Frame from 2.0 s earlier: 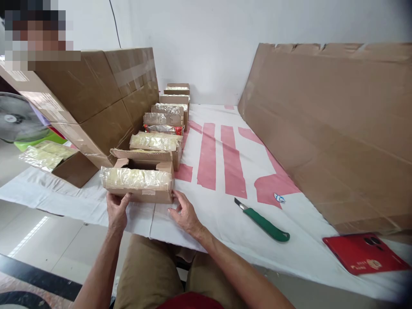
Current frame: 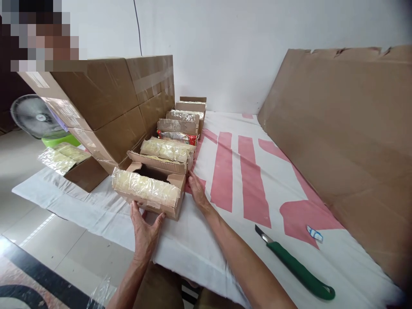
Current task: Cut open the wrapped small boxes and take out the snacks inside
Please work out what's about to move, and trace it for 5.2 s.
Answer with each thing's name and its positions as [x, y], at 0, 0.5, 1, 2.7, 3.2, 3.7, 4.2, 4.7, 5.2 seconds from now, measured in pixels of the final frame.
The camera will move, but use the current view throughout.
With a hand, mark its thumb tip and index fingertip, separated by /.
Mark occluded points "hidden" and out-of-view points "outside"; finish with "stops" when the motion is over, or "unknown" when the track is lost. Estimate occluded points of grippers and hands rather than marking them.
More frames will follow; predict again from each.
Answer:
small taped cardboard box: [151, 185] [156, 182] hidden [159, 163] stops
small taped cardboard box: [73, 165] [73, 165] [73, 165] [85, 162] [59, 190] [141, 217] [200, 222] [203, 223] [205, 222]
green utility knife: [295, 265] [295, 265] [295, 265] [295, 265] [295, 265] [295, 265] [295, 265] [276, 250] [312, 259]
right hand: [190, 177]/[186, 170] [191, 182]/[187, 174] [191, 182]/[187, 177] [122, 205]/[120, 192] [79, 221]/[92, 190] [174, 249]/[180, 221] [260, 264]/[255, 245] [286, 260]/[277, 246] [298, 243]/[293, 239]

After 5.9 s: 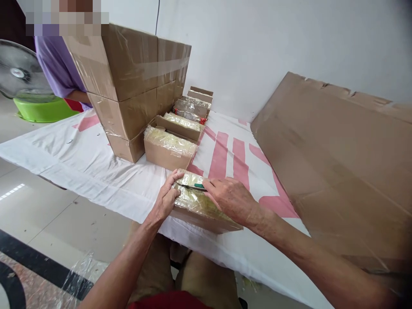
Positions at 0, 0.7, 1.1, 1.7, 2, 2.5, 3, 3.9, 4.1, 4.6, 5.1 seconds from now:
small taped cardboard box: [203, 204] [207, 203] [210, 206] [210, 206] [213, 209] [218, 217] [213, 208] [214, 214] [212, 205] [229, 178] [233, 177]
green utility knife: [201, 186] [237, 200] [246, 205] [280, 218] [246, 221] [266, 238] stops
red snack packet: hidden hidden hidden hidden hidden [205, 209] [205, 209] [235, 176] [279, 178] [335, 214] [247, 272]
left hand: [178, 192]/[183, 175] [177, 192]/[181, 176] [179, 193]/[183, 177] [181, 191]/[180, 175] [184, 200]/[174, 184] [181, 215]/[169, 214] [181, 216]/[171, 216] [178, 212]/[172, 209] [184, 213]/[171, 188] [209, 189]/[201, 180] [204, 241]/[207, 230]
right hand: [210, 191]/[208, 191] [267, 207]/[247, 208] [276, 212]/[258, 213] [282, 222]/[269, 213] [251, 228]/[247, 218] [264, 230]/[252, 225] [218, 197]/[212, 180] [245, 191]/[242, 193] [281, 195]/[274, 194] [336, 235]/[317, 226] [272, 262]/[255, 253]

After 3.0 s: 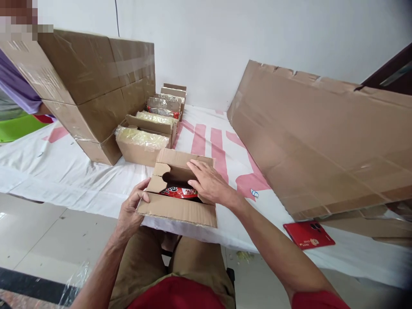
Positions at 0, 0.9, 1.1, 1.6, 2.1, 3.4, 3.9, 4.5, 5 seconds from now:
small taped cardboard box: [182, 189] [180, 193] [182, 187] [200, 162] [204, 161] stops
red snack packet: [180, 192] [194, 157] [225, 151] [262, 169] [195, 226] [182, 113] [109, 149] [141, 160] [139, 160]
left hand: [154, 201]/[147, 204] [152, 199]/[148, 198] [160, 199]/[148, 181] [186, 176]/[178, 170] [165, 213]/[177, 207] [130, 124]/[109, 104] [72, 157]/[69, 134] [124, 161]/[121, 153] [143, 181]/[142, 170]
right hand: [190, 180]/[184, 166] [204, 167]/[205, 171] [230, 165]/[229, 166] [268, 186]/[260, 184] [225, 219]/[207, 213] [230, 138]/[217, 127] [156, 160]/[153, 146] [154, 170]/[154, 167] [154, 177]/[156, 170]

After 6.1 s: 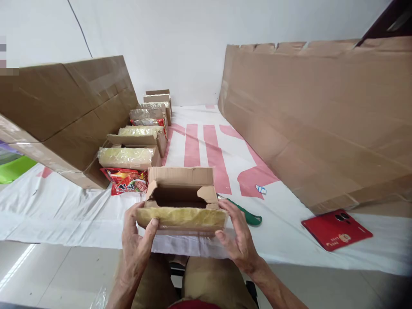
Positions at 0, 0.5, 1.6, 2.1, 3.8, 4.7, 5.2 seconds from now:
small taped cardboard box: [182, 206] [184, 210] [124, 217] [115, 203] [113, 202] hidden hidden
left hand: [152, 214]/[142, 203] [154, 212]/[150, 200] [94, 227]/[81, 217] [93, 219]/[82, 215] [126, 220]/[110, 214] unknown
right hand: [219, 225]/[221, 199] [218, 192]/[216, 175] [154, 233]/[156, 204] [146, 226]/[150, 197] [156, 224]/[150, 210] [158, 221]/[151, 218] [156, 226]/[151, 221]

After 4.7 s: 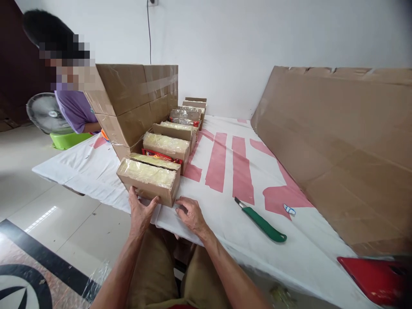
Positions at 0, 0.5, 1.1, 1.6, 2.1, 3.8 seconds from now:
small taped cardboard box: hidden hidden hidden [82, 146] [82, 146] [96, 161]
right hand: [178, 210]/[173, 204] [176, 213]/[172, 207] [176, 214]/[172, 209] [180, 209]/[174, 206] [182, 204]/[178, 204] [184, 203]/[182, 202]

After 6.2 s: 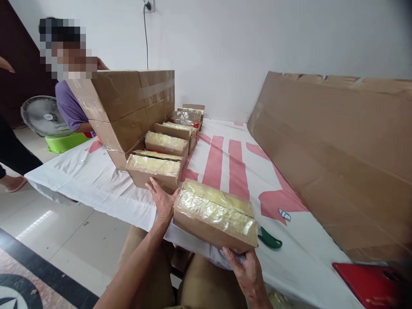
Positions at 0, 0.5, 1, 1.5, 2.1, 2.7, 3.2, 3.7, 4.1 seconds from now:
small taped cardboard box: [154, 170] [148, 168] [145, 171] stops
small taped cardboard box: [216, 216] [210, 214] [202, 207] [200, 206] [202, 208] [202, 209] stops
green utility knife: [269, 239] [269, 239] [269, 239] [269, 239] [253, 231] [259, 215] [212, 199] [194, 193] [192, 195]
left hand: [179, 188]/[150, 177] [169, 186]/[142, 176] [163, 207]/[171, 197] [167, 210]/[171, 207] [167, 210]/[172, 207] [160, 208]/[165, 199] [175, 192]/[176, 177] [174, 196]/[175, 180] [173, 198]/[175, 181]
right hand: [225, 245]/[232, 237] [224, 242]/[229, 235] [212, 234]/[220, 229] [212, 234]/[219, 227] [247, 237]/[244, 222] [264, 223]/[258, 217] [216, 204]/[208, 197] [197, 196]/[194, 193] [195, 199]/[199, 197]

